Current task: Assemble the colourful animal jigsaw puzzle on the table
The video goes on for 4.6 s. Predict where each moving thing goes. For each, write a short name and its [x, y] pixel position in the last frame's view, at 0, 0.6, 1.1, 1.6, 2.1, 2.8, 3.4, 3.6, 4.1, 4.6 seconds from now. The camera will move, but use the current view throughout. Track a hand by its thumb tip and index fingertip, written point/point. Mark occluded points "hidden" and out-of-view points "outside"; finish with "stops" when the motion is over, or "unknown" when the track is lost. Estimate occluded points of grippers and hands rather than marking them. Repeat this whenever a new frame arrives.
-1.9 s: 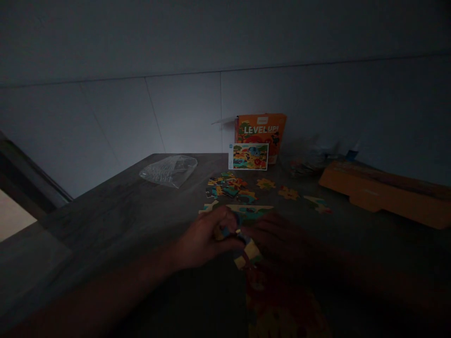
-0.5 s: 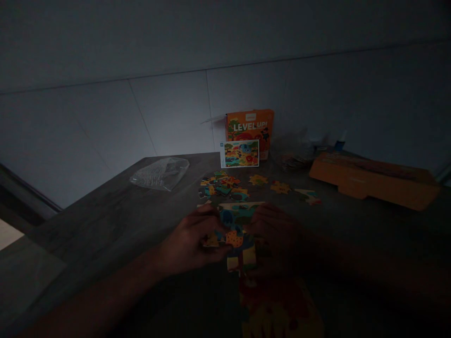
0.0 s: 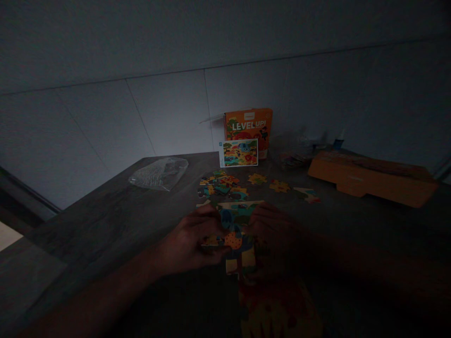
yellow and blue puzzle piece with orange spotted patch: [238, 252] [239, 255] [239, 240] [232, 242] [234, 242] [233, 241] [232, 248] [236, 238] [236, 237] [242, 239]
left hand: [228, 249]/[226, 242] [223, 236]/[233, 236] [228, 253]/[239, 249] [217, 239]/[234, 229] [225, 249]/[233, 230] [216, 227]/[231, 228] [221, 231]/[229, 234] [222, 231]/[225, 236] [226, 251]/[228, 259] [234, 259]/[234, 238]
right hand: [245, 279]/[252, 244] [247, 283]/[252, 244] [249, 264]/[256, 238] [246, 258]/[242, 246] [246, 257]/[245, 248] [249, 249]/[246, 245] [250, 247]/[246, 247] [253, 248]/[255, 253] [250, 241]/[246, 230] [250, 244]/[261, 241]

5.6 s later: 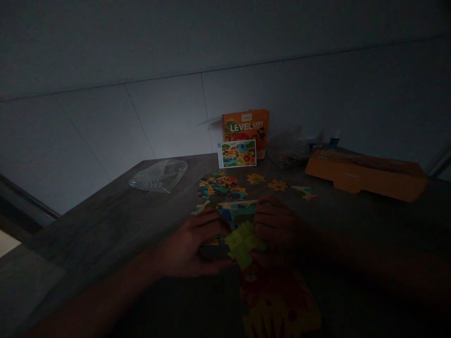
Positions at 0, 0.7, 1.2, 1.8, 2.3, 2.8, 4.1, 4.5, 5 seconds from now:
yellow and blue puzzle piece with orange spotted patch: [244, 244] [243, 243] [242, 240] [242, 242] [236, 238] [228, 237] [205, 223] [184, 224] [178, 226]
left hand: [233, 262]/[234, 245] [232, 262]/[232, 247] [232, 268]/[237, 218] [233, 252]/[237, 248] [227, 242]/[218, 256] [219, 222]/[227, 221] [202, 211]/[211, 212] [183, 212]/[190, 212] [185, 231]/[182, 217]
right hand: [249, 250]/[261, 244] [248, 249]/[259, 242] [248, 244]/[260, 241] [251, 241]/[262, 246] [248, 237]/[245, 234] [248, 244]/[238, 232] [248, 237]/[242, 232] [249, 234]/[247, 237] [249, 234]/[250, 239]

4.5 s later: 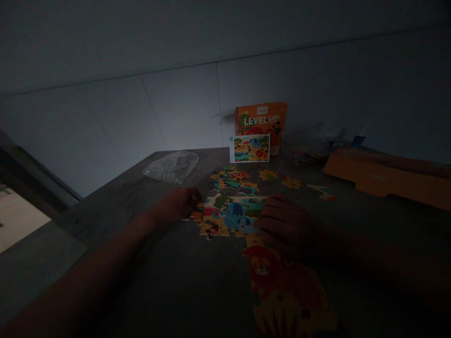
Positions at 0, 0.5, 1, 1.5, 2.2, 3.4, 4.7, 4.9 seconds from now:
yellow and blue puzzle piece with orange spotted patch: [194, 214] [188, 216] [188, 223] [192, 222] [191, 225] [218, 206] hidden hidden
left hand: [194, 203]/[200, 203] [195, 221]/[192, 208] [186, 237]/[188, 216] [193, 239]/[202, 224] [194, 229]/[196, 225] [226, 229]/[223, 183] [231, 208]/[219, 168] [235, 204]/[216, 165]
right hand: [260, 229]/[258, 232] [261, 229]/[261, 234] [260, 229]/[259, 234] [260, 230]/[259, 234] [260, 231]/[261, 235] [260, 227]/[260, 231] [153, 279]/[147, 261] unknown

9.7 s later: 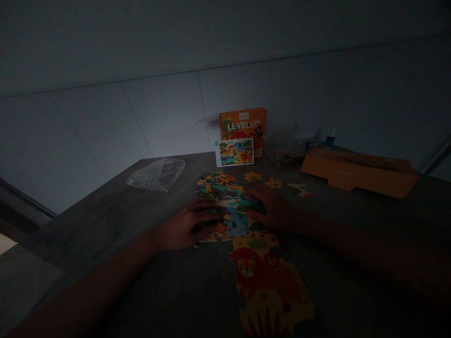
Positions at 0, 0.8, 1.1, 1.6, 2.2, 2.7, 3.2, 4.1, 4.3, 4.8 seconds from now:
green and cream puzzle piece: [206, 201] [206, 201] [206, 201] [206, 201] [206, 201] [208, 195] [205, 196] [210, 197] [210, 197] [217, 195]
yellow-orange puzzle piece: [274, 183] [264, 187] [260, 189] [255, 190] [259, 187] stops
left hand: [215, 228]/[228, 217] [213, 223]/[226, 216] [214, 223]/[226, 216] [198, 190]/[200, 190] [197, 185]/[194, 196] [206, 189]/[207, 190] [205, 194]/[204, 195] [212, 207]/[210, 199] [211, 202]/[212, 195] [216, 194]/[218, 187]
right hand: [249, 208]/[243, 194] [264, 193]/[263, 186] [264, 192]/[263, 182] [255, 187]/[251, 185] [227, 181]/[228, 177] [269, 200]/[258, 200] [254, 210]/[248, 213] [255, 210]/[249, 213] [254, 210]/[249, 213] [257, 210]/[240, 207]

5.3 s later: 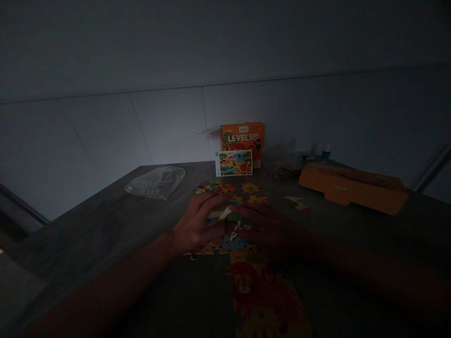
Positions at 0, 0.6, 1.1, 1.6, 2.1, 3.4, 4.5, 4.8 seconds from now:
green and cream puzzle piece: [225, 219] [227, 218] [230, 217] [234, 215] [234, 213] [238, 214] [186, 208] [186, 217]
left hand: [228, 222]/[230, 196] [229, 223]/[231, 199] [231, 222]/[233, 201] [228, 229]/[232, 219] [234, 232]/[235, 216] [232, 227]/[237, 207] [183, 219]/[182, 212] [181, 226]/[180, 222]

